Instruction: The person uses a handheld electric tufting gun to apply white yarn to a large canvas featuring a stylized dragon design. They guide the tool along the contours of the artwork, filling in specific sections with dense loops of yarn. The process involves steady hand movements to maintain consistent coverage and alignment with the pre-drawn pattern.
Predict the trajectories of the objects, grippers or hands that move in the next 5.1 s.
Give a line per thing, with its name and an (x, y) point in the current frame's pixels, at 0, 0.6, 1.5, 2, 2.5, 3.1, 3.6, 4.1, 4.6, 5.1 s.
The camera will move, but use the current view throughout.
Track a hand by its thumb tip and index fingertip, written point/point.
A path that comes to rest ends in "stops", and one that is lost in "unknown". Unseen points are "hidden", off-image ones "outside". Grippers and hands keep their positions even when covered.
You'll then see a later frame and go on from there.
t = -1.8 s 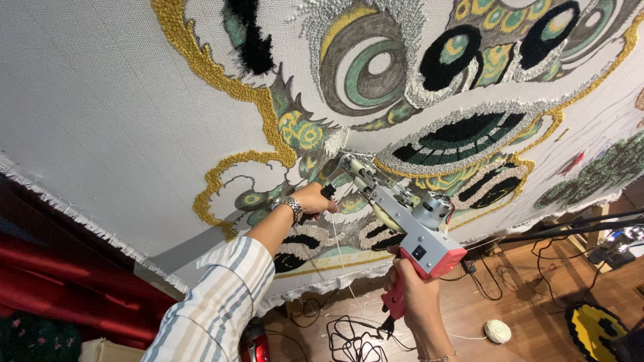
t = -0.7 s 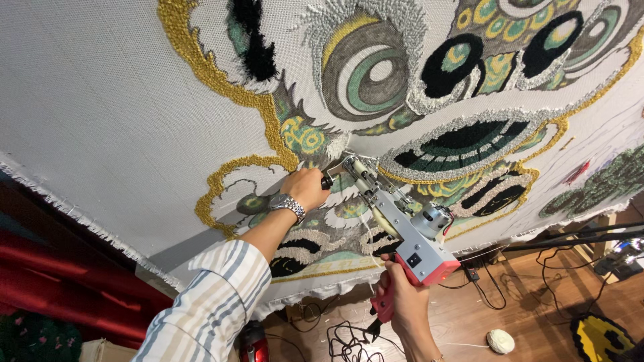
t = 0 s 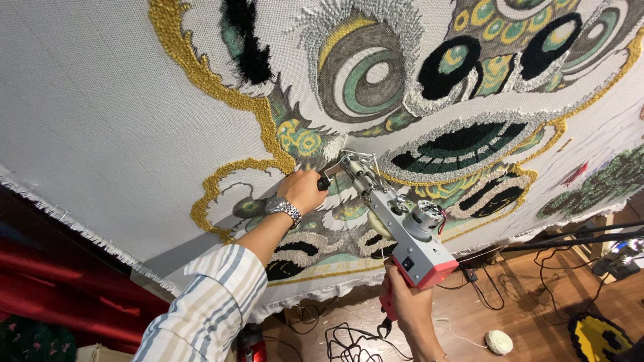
grey and red tufting gun: (404, 233) (407, 230) (410, 222) (413, 219) (414, 219) (415, 216) (422, 214) (469, 218) (477, 236) (446, 240)
left hand: (325, 192)/(318, 191) (327, 185)/(317, 185) (323, 177)/(318, 176) (323, 175)/(319, 173) (325, 172)/(319, 172) (326, 170)/(318, 172) (340, 179)/(327, 179) (396, 209)/(395, 199) (395, 224)/(395, 232) (374, 250)/(362, 254)
right hand: (389, 264)/(388, 267) (391, 261)/(391, 260) (395, 255)/(394, 251) (397, 253)/(398, 251) (398, 254)/(398, 246) (398, 251)/(398, 249) (411, 251)/(410, 248) (478, 267)/(459, 256) (498, 282)/(476, 275) (487, 255)/(472, 249)

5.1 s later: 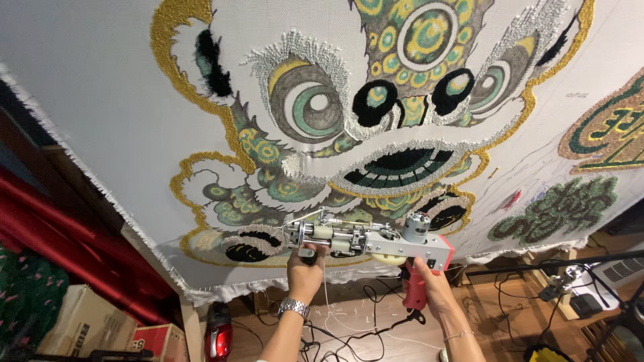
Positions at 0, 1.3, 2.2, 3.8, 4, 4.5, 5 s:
grey and red tufting gun: (387, 244) (397, 242) (413, 231) (330, 227) (339, 227) (362, 227) (380, 240)
white yarn strand: (326, 292) (326, 292) (326, 292) (475, 236) (434, 255) (307, 272) (307, 272)
left hand: (325, 248)/(315, 251) (338, 253)/(341, 255) (345, 239)/(350, 243) (289, 225)/(292, 227) (292, 224)/(294, 226) (309, 227)/(312, 229) (321, 241)/(323, 240)
right hand: (418, 259)/(413, 256) (429, 251)/(424, 269) (396, 277)/(387, 260) (508, 162)/(499, 165) (460, 242)/(459, 236) (457, 248)/(407, 239) (404, 266)/(385, 275)

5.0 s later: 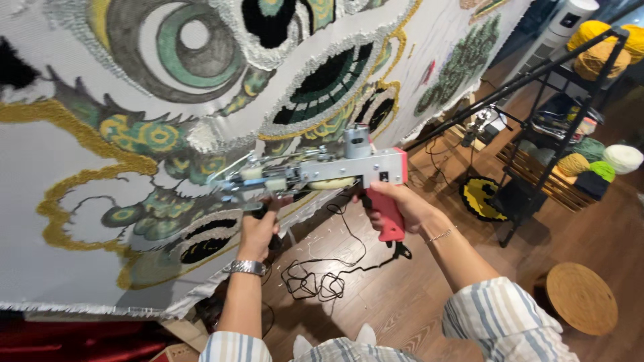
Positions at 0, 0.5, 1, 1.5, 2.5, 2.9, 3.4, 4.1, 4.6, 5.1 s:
grey and red tufting gun: (337, 171) (351, 179) (352, 181) (332, 180) (321, 172) (307, 180) (300, 184) (298, 181) (297, 175) (295, 169)
left hand: (278, 202)/(279, 200) (289, 210)/(295, 209) (292, 207)/(290, 212) (272, 192)/(268, 202) (261, 185)/(257, 196) (234, 189)/(221, 188) (204, 185)/(196, 180) (200, 177)/(191, 173) (196, 171)/(187, 166) (191, 165)/(182, 158)
right hand: (374, 184)/(358, 202) (386, 192)/(366, 211) (379, 199)/(363, 213) (349, 204)/(341, 213) (335, 197)/(329, 205) (303, 209)/(310, 207) (302, 220)/(301, 214) (300, 218)/(302, 210) (299, 213)/(300, 207) (298, 208)/(300, 202)

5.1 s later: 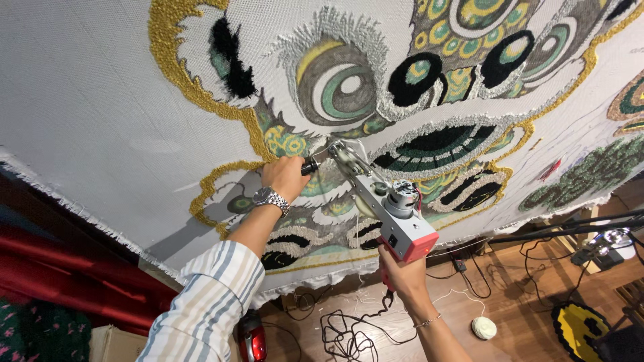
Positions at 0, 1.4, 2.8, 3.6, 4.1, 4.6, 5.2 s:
grey and red tufting gun: (390, 212) (435, 218) (422, 236) (409, 226) (393, 227) stops
left hand: (309, 176)/(304, 168) (374, 204)/(371, 192) (355, 235)/(347, 237) (346, 220)/(341, 221) (335, 211)/(331, 213) (334, 214)/(325, 217) (322, 201)/(315, 202)
right hand: (381, 247)/(383, 242) (441, 264)/(426, 248) (424, 276)/(409, 265) (405, 263)/(393, 254) (380, 262)/(375, 252) (380, 262)/(375, 253) (377, 257)/(376, 256)

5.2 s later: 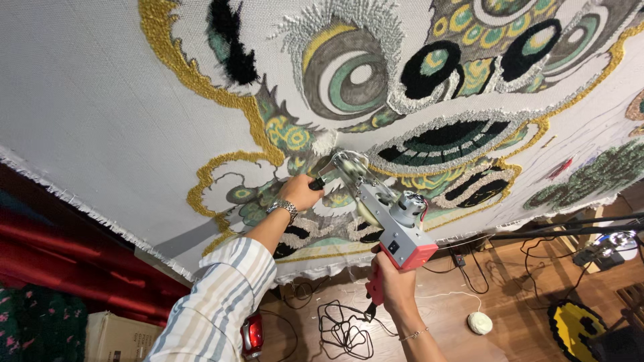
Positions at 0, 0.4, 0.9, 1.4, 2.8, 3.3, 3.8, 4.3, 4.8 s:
grey and red tufting gun: (390, 222) (386, 222) (385, 225) (386, 221) (393, 209) (441, 213) (461, 218) (448, 226) (434, 227)
left hand: (322, 192)/(315, 193) (320, 191)/(314, 192) (319, 189)/(312, 186) (318, 185)/(312, 185) (323, 171)/(314, 174) (381, 193)/(373, 174) (392, 196)/(388, 183) (376, 213)/(378, 214) (364, 222)/(361, 224)
right hand: (379, 253)/(377, 252) (375, 257)/(381, 255) (374, 260)/(388, 242) (377, 257)/(385, 243) (382, 248)/(387, 237) (444, 264)/(432, 245) (471, 270)/(451, 250) (456, 275)/(438, 256) (438, 277)/(422, 259)

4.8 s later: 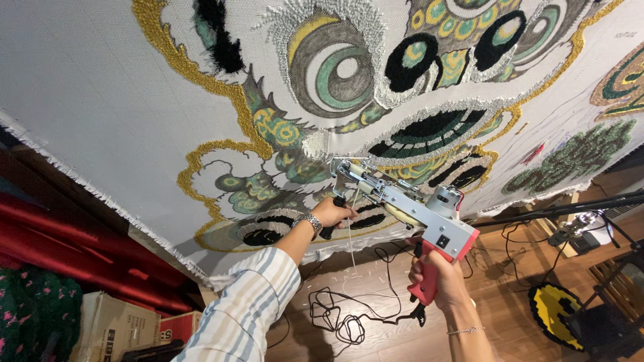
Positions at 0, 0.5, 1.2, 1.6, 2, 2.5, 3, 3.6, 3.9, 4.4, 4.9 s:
grey and red tufting gun: (421, 212) (413, 210) (404, 204) (385, 204) (382, 207) (383, 202) (378, 204) (379, 201) (379, 200) (382, 195) (385, 195)
left hand: (354, 212)/(351, 214) (349, 215)/(344, 214) (344, 204)/(338, 208) (327, 186)/(313, 190) (312, 180)/(307, 176) (312, 175)/(308, 171) (314, 175)/(306, 170) (315, 170)/(308, 166) (315, 168)/(307, 166) (316, 163)/(307, 164) (318, 164)/(309, 160)
right hand: (425, 258)/(409, 242) (416, 252)/(402, 242) (404, 243)/(393, 233) (377, 237)/(375, 229) (370, 237)/(370, 236) (373, 234)/(371, 231) (370, 241)/(377, 227) (371, 238)/(385, 222) (372, 237)/(386, 217) (374, 234)/(385, 217) (376, 232)/(379, 220)

